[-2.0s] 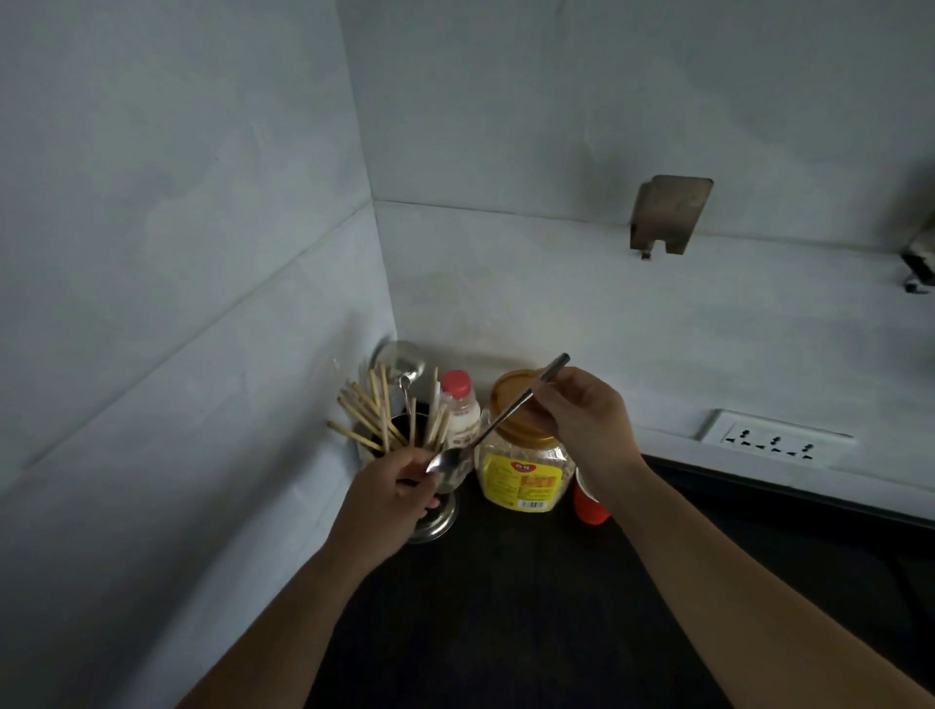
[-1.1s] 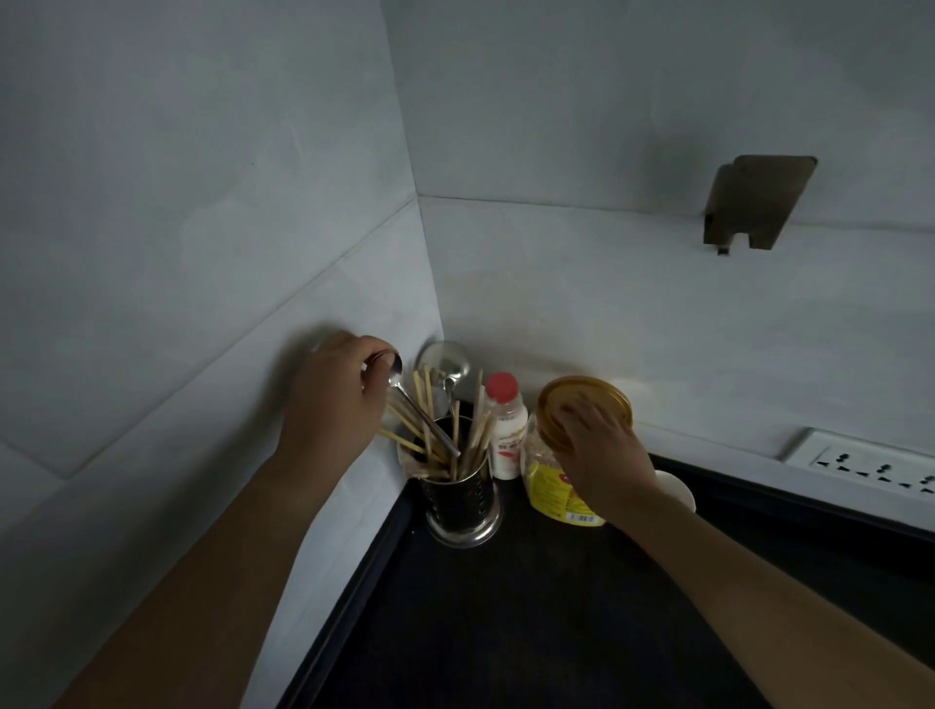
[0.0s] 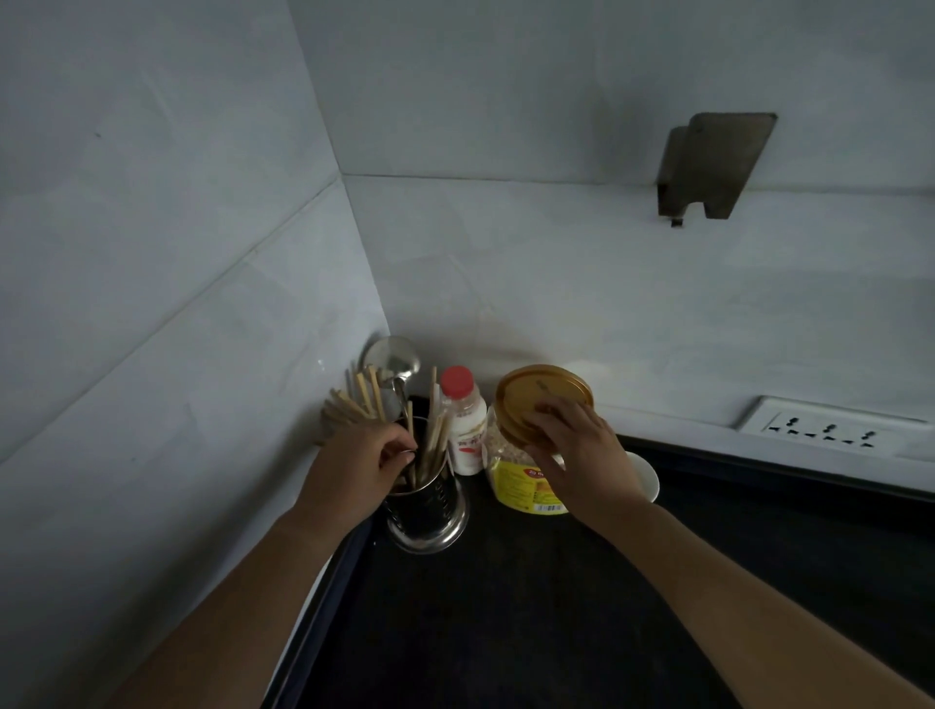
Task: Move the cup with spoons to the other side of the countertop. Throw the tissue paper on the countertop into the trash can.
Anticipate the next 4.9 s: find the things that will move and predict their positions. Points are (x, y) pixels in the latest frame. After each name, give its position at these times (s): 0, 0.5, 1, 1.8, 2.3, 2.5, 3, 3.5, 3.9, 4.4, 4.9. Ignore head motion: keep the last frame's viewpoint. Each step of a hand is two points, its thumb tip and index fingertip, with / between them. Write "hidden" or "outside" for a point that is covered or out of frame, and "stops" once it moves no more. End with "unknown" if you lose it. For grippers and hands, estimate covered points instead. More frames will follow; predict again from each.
left hand: (414, 456)/(421, 450) (421, 448)/(419, 425) outside unknown
right hand: (534, 449)/(529, 421) (533, 459)/(540, 421) outside unknown

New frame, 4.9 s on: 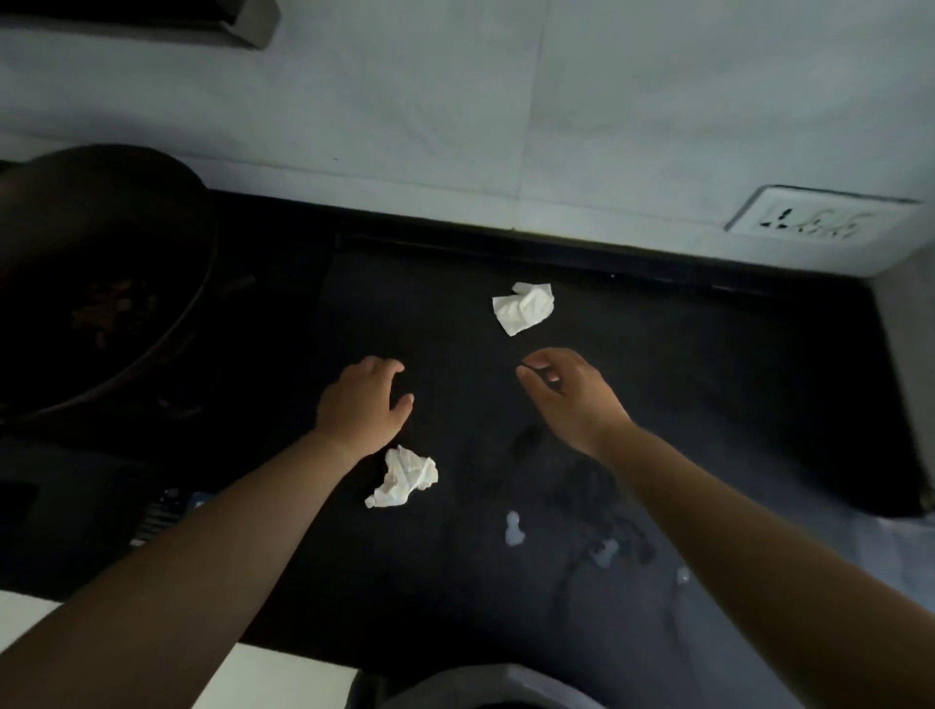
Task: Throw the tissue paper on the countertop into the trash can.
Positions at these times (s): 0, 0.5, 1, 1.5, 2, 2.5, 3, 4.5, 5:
crumpled white tissue: (523, 307) (511, 310) (480, 374) (437, 429) (397, 491) (407, 499) (387, 520) outside hidden
crumpled white tissue: (402, 478) (402, 478) (402, 478) (402, 478) (380, 520) (378, 513) (357, 524) outside hidden
left hand: (411, 393)/(399, 364) (402, 386)/(391, 359) (382, 398)/(380, 369) (353, 474)/(352, 436) (335, 507)/(338, 463) (332, 512)/(338, 465) (332, 511)/(339, 466) outside unknown
right hand: (521, 368)/(522, 360) (503, 308)/(513, 275) (468, 374)/(470, 338) (424, 428)/(429, 398) (377, 502)/(379, 465) (372, 514)/(403, 451) (364, 528)/(391, 482) outside unknown

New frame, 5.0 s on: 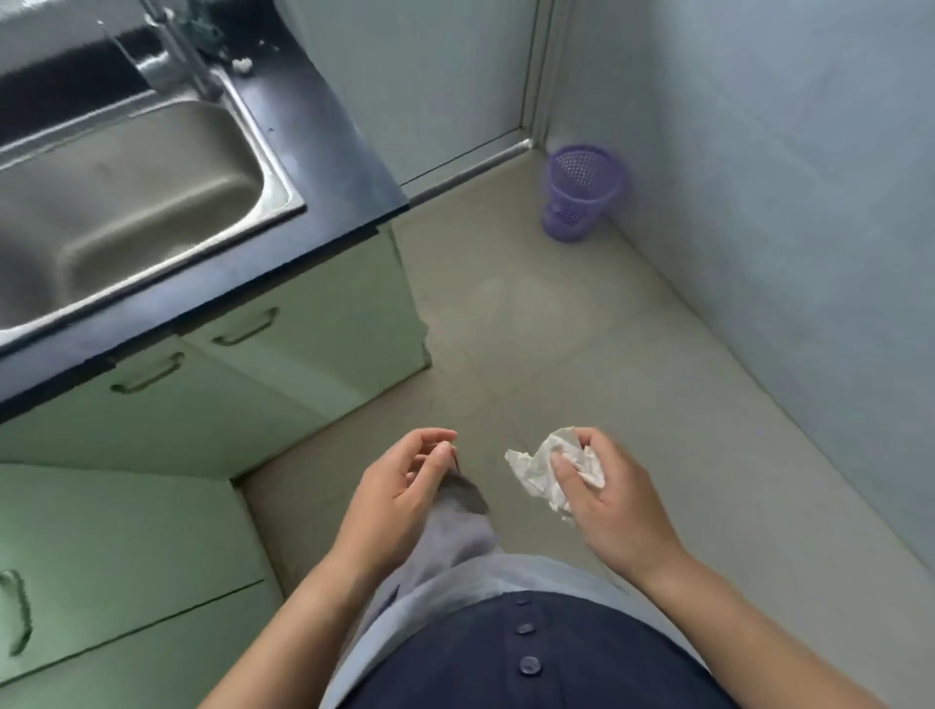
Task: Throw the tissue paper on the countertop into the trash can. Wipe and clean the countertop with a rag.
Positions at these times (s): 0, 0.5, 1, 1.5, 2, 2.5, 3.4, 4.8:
crumpled white tissue: (567, 465) (587, 235) (656, 91) (658, 18) (629, 49) (584, 173) (569, 193) (569, 193)
crumpled white tissue: (529, 469) (558, 211) (636, 59) outside (616, 27) (577, 161) hidden hidden
left hand: (448, 447)/(463, 444) (475, 178)/(485, 185) (576, 38)/(583, 46) outside (592, 15)/(590, 25) (562, 143)/(554, 143) (564, 94)/(561, 102) outside
right hand: (551, 453)/(552, 453) (580, 189)/(584, 182) (660, 34)/(662, 30) outside (631, 10)/(632, 10) (582, 149)/(587, 149) (599, 107)/(599, 117) outside

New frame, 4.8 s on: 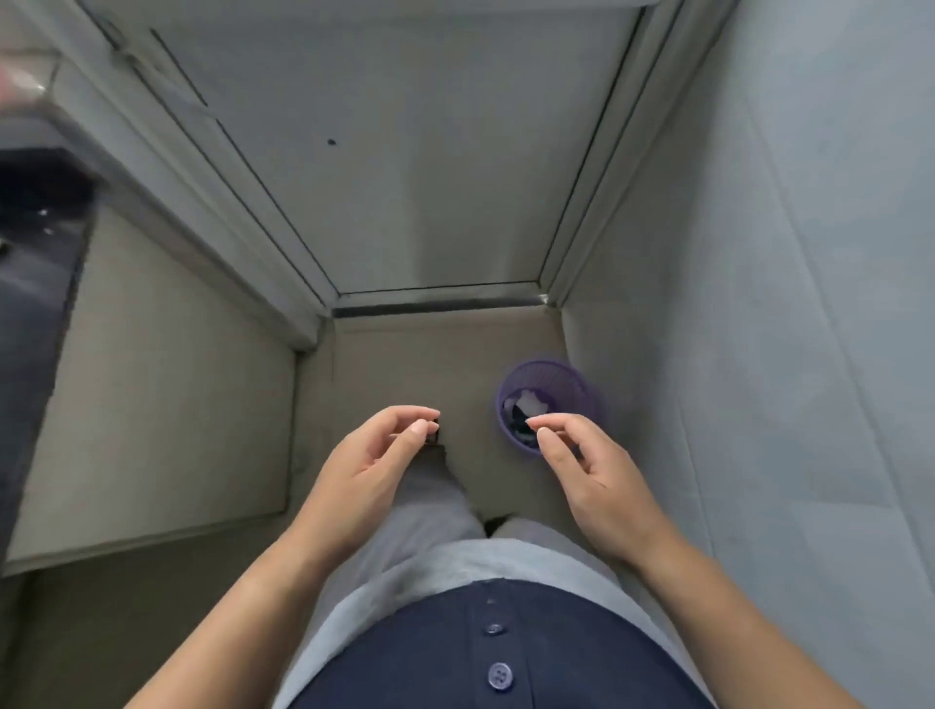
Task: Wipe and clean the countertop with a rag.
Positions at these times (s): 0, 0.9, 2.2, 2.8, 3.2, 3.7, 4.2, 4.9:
left hand: (423, 423)/(447, 419) outside unknown
right hand: (536, 433)/(520, 426) outside unknown

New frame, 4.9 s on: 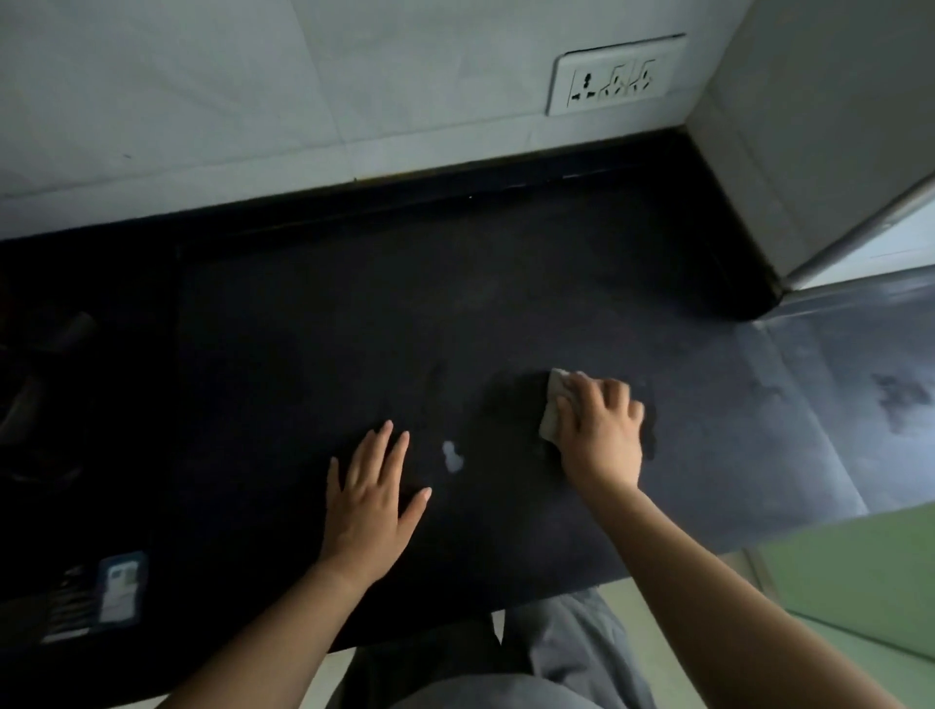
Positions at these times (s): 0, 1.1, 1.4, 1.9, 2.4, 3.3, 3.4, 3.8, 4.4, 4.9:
grey rag: (562, 405) (512, 432) (548, 419) (478, 487) (436, 493) (531, 366) (556, 374) (389, 415) (513, 459) (575, 475)
left hand: (425, 489)/(401, 442) (420, 488)/(404, 436) (366, 504)/(338, 458) (360, 507)/(336, 459) (347, 519)/(332, 468) (379, 466)/(368, 423) (375, 471)/(367, 427) (347, 498)/(338, 456) (414, 568)/(379, 516) (419, 586)/(386, 532)
right hand: (564, 397)/(572, 371) (509, 428)/(515, 395) (548, 409)/(555, 383) (471, 490)/(473, 459) (426, 497)/(428, 468) (533, 360)/(543, 338) (560, 366)/(572, 349) (381, 416)/(391, 385) (512, 464)/(519, 426) (585, 480)/(590, 447)

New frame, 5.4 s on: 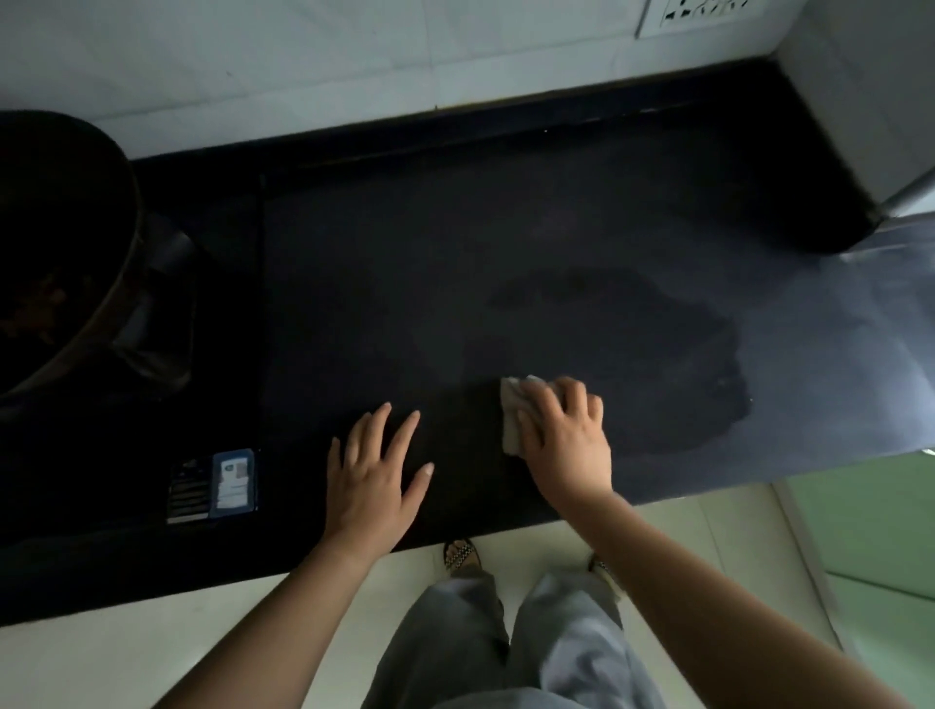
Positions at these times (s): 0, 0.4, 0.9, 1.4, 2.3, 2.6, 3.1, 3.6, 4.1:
grey rag: (522, 412) (430, 393) (482, 412) (598, 412) (751, 352) (717, 383) (714, 373) outside outside
left hand: (429, 465)/(412, 420) (393, 436)/(383, 392) (392, 440)/(384, 396) (490, 454)/(485, 411) (659, 446)/(629, 404) (659, 448)/(630, 403) (663, 440)/(633, 398) (877, 356)/(829, 329) outside/(932, 350)
right hand: (522, 410)/(529, 377) (427, 396)/(435, 361) (482, 414)/(496, 377) (603, 409)/(616, 374) (757, 348)/(749, 321) (725, 386)/(711, 360) (720, 378)/(711, 350) outside outside

